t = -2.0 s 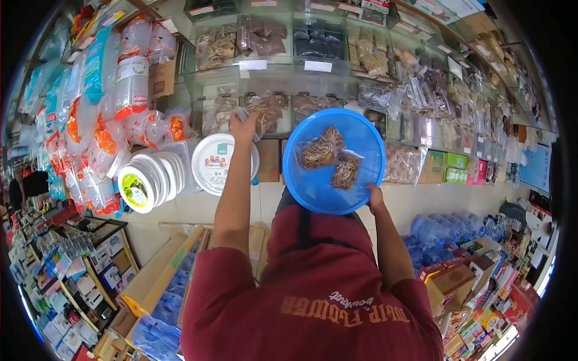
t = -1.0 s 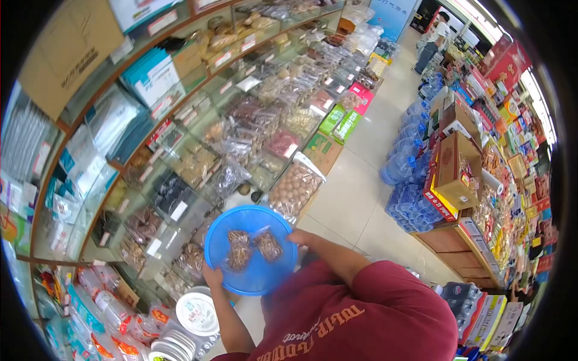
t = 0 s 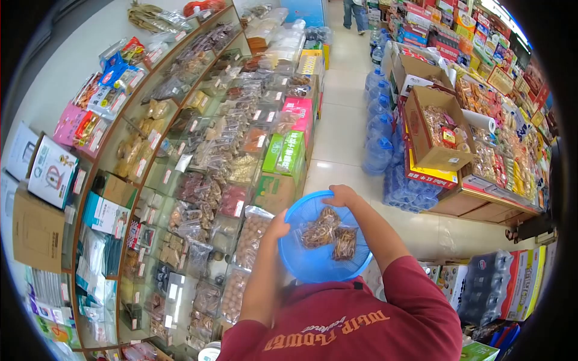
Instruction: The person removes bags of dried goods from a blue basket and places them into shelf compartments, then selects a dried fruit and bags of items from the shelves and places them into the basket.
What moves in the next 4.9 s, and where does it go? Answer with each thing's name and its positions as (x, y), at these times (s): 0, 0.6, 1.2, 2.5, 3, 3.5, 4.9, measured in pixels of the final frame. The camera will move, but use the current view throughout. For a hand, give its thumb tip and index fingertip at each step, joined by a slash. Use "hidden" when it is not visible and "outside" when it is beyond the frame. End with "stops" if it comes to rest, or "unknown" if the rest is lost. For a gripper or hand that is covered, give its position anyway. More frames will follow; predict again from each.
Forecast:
round blue plastic basket: (325, 238) (341, 191) (357, 138) (336, 67) (320, 64) (322, 84) (309, 187)
left hand: (288, 224)/(293, 213) (311, 176)/(315, 168) (353, 116)/(350, 112) (321, 56)/(322, 56) (298, 64)/(296, 64) (304, 95)/(300, 98) (323, 220)/(323, 228)
right hand: (322, 202)/(333, 193) (342, 156)/(352, 152) (359, 112)/(366, 112) (329, 51)/(335, 50) (300, 57)/(300, 55) (298, 83)/(293, 83) (300, 217)/(294, 222)

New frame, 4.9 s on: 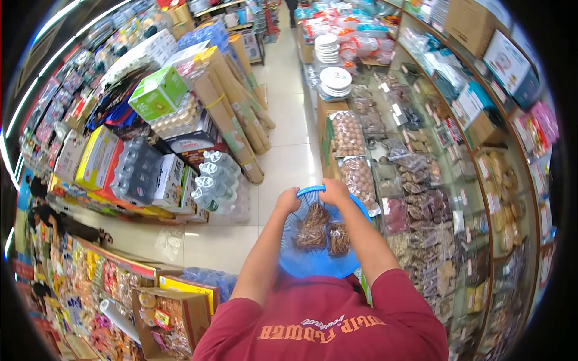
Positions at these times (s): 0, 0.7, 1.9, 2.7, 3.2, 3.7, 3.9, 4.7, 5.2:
round blue plastic basket: (322, 233) (319, 169) (346, 127) (349, 112) (350, 124) (325, 160) (309, 176) (286, 250) (291, 291)
left hand: (300, 201)/(298, 194) (301, 139)/(302, 135) (342, 103)/(345, 102) (358, 98)/(359, 98) (369, 111)/(372, 112) (359, 155)/(364, 157) (346, 182)/(352, 185) (311, 284)/(313, 287) (311, 320)/(314, 324)
right hand: (322, 193)/(325, 189) (321, 134)/(326, 130) (359, 107)/(362, 107) (369, 101)/(373, 104) (377, 118)/(381, 122) (358, 170)/(362, 177) (337, 197)/(337, 205) (288, 289)/(283, 294) (290, 328)/(285, 331)

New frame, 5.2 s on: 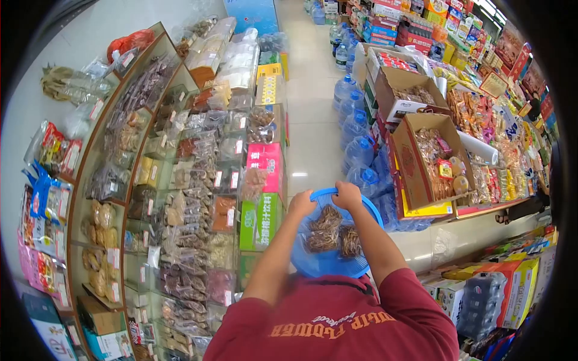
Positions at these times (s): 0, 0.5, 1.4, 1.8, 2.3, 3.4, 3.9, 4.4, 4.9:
round blue plastic basket: (335, 234) (336, 166) (333, 104) (310, 81) (289, 74) (295, 155) (317, 230) (302, 270) (299, 320)
left hand: (315, 202)/(312, 198) (315, 137)/(312, 135) (322, 80)/(321, 80) (293, 67)/(291, 67) (266, 75)/(262, 77) (296, 185)/(297, 194) (342, 263)/(348, 269) (316, 306)/(321, 312) (308, 351)/(312, 356)
right hand: (335, 195)/(339, 190) (333, 131)/(336, 128) (335, 78)/(339, 78) (303, 60)/(305, 59) (267, 68)/(265, 66) (277, 181)/(269, 183) (322, 270)/(319, 276) (295, 309)/(289, 312) (288, 352)/(281, 353)

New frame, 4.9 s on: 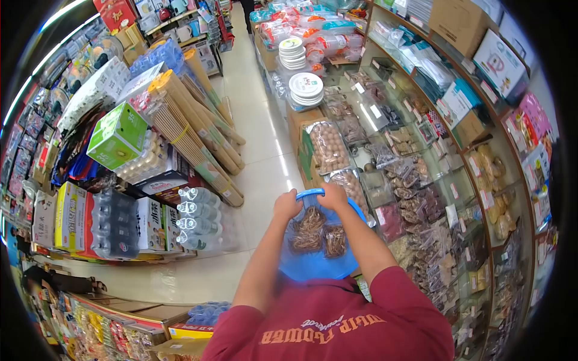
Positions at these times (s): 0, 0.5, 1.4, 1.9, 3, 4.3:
round blue plastic basket: (321, 236) (304, 195) (298, 119) (309, 114) (301, 194) (305, 336)
left hand: (301, 202)/(294, 197) (284, 165)/(278, 162) (284, 96)/(280, 94) (316, 94)/(316, 92) (339, 196)/(346, 195) (327, 357)/(333, 359)
right hand: (320, 196)/(325, 192) (301, 159)/(306, 155) (300, 93)/(303, 92) (328, 97)/(333, 98) (333, 213)/(335, 222) outside

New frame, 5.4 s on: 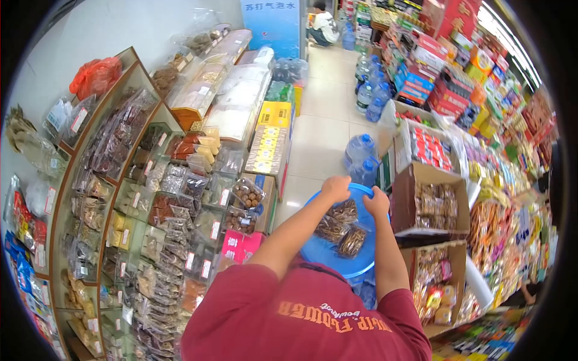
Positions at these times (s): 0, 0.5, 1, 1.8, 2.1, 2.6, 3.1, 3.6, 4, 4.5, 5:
round blue plastic basket: (341, 230) (308, 173) (273, 146) (265, 220) (269, 260) (288, 322) outside outside outside outside outside
left hand: (347, 192)/(345, 185) (293, 141)/(288, 138) (243, 133)/(236, 135) (246, 250)/(244, 258) (253, 295)/(252, 302) (302, 353)/(306, 356) outside outside outside outside outside
right hand: (366, 196)/(373, 195) (310, 139)/(315, 135) (250, 121)/(251, 117) (231, 207)/(226, 201) (231, 253)/(228, 247) (257, 341)/(249, 338) outside outside outside outside outside

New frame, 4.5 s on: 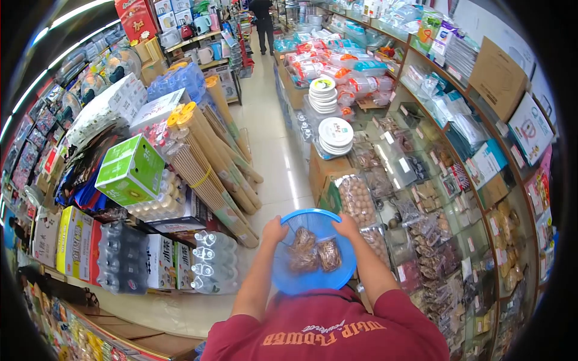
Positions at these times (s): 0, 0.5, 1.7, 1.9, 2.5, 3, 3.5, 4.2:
round blue plastic basket: (313, 252) (282, 202) (314, 182) (323, 188) (349, 184) (353, 214) (326, 232) (325, 287)
left hand: (287, 226)/(280, 223) (252, 181)/(246, 181) (320, 156)/(319, 154) (336, 162)/(338, 160) (365, 161)/(366, 156) (384, 205)/(388, 202) (362, 241)/(368, 243) (360, 299)/(368, 299)
right hand: (333, 223)/(338, 222) (293, 169)/(298, 168) (345, 180)/(349, 186) (354, 190)/(357, 198) (380, 192)/(383, 200) (371, 240)/(369, 250) (323, 266)/(316, 275) (318, 324)/(311, 329)

